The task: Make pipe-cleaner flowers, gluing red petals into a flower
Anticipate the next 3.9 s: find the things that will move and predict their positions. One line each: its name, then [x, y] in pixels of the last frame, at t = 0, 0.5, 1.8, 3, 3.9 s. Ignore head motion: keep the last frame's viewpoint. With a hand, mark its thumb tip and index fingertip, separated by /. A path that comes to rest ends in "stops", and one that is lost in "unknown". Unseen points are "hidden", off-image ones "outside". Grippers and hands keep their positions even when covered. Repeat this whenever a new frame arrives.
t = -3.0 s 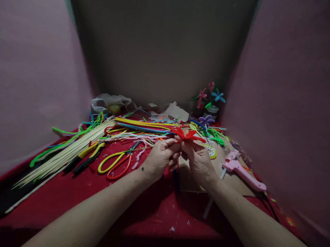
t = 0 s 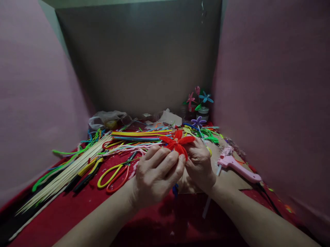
left hand: [176, 167]/[187, 162] [177, 169]/[186, 163] [176, 149]/[172, 159] [173, 152]/[174, 159] [173, 156]/[174, 161]
right hand: [181, 151]/[174, 149] [180, 148]/[178, 156] [174, 149]/[170, 147] [178, 145]/[176, 143] [175, 148]/[176, 149]

